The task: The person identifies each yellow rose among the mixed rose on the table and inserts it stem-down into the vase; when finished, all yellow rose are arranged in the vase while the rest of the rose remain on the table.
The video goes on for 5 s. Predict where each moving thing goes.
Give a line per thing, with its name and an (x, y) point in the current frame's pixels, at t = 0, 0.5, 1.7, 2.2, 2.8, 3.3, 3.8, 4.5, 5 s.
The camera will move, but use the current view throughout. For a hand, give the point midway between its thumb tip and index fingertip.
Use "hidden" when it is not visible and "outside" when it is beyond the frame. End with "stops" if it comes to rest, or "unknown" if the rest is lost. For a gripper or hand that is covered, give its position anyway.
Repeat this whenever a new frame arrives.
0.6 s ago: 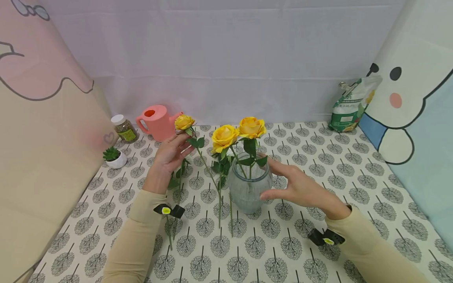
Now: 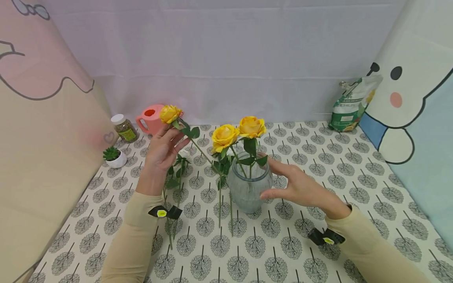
yellow rose: (171, 115) (141, 108) (94, 105) (105, 107) (101, 120) (126, 131) (148, 135) (166, 124) (177, 123)
left hand: (177, 122) (152, 117) (117, 113) (127, 115) (128, 121) (148, 128) (167, 137) (181, 129) (191, 130)

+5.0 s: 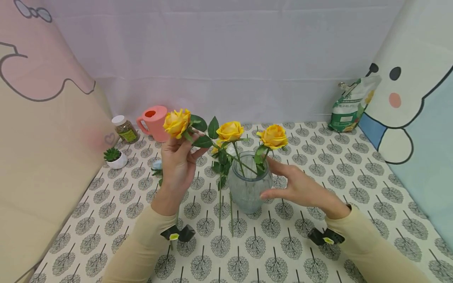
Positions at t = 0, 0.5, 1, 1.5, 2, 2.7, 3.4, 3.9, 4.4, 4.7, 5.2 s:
yellow rose: (177, 123) (193, 127) (207, 128) (225, 134) (231, 134) stops
left hand: (191, 131) (203, 135) (216, 140) (229, 147) (232, 147) (224, 142) (216, 152) (221, 165) (220, 164) stops

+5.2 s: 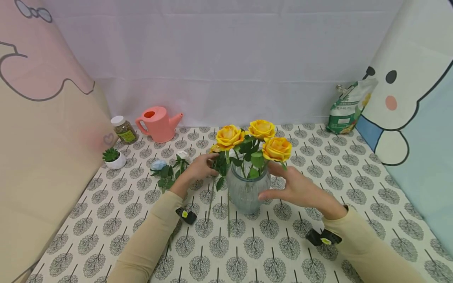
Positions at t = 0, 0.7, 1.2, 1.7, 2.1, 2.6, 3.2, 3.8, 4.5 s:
yellow rose: (215, 149) (210, 142) (205, 135) (204, 132) (200, 129) (196, 124) (183, 115) (160, 106) (116, 106)
left hand: (218, 163) (210, 150) (204, 144) (205, 145) (201, 140) (196, 136) (188, 127) (169, 119) (140, 116)

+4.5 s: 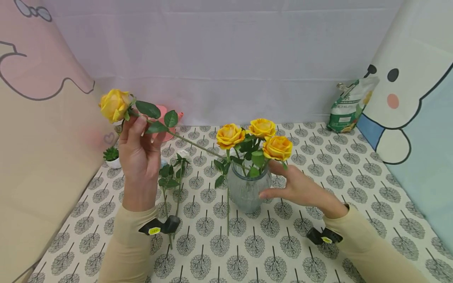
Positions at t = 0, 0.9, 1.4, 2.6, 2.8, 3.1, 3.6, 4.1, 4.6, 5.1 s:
yellow rose: (115, 105) (112, 120) (136, 130) (163, 124) (167, 123) (182, 123) (199, 129) (207, 132) (221, 137) (224, 145)
left hand: (140, 115) (139, 125) (158, 133) (182, 128) (184, 126) (197, 129) (211, 137) (220, 140) (228, 149) (233, 153)

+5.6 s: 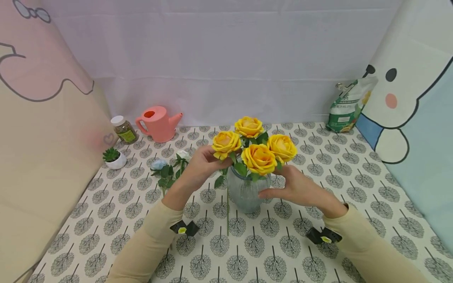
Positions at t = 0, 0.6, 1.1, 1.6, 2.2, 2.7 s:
left hand: (233, 158) (222, 149) (205, 150) (203, 146) (207, 148) (202, 145)
right hand: (256, 185) (266, 182) (285, 156) (291, 146) stops

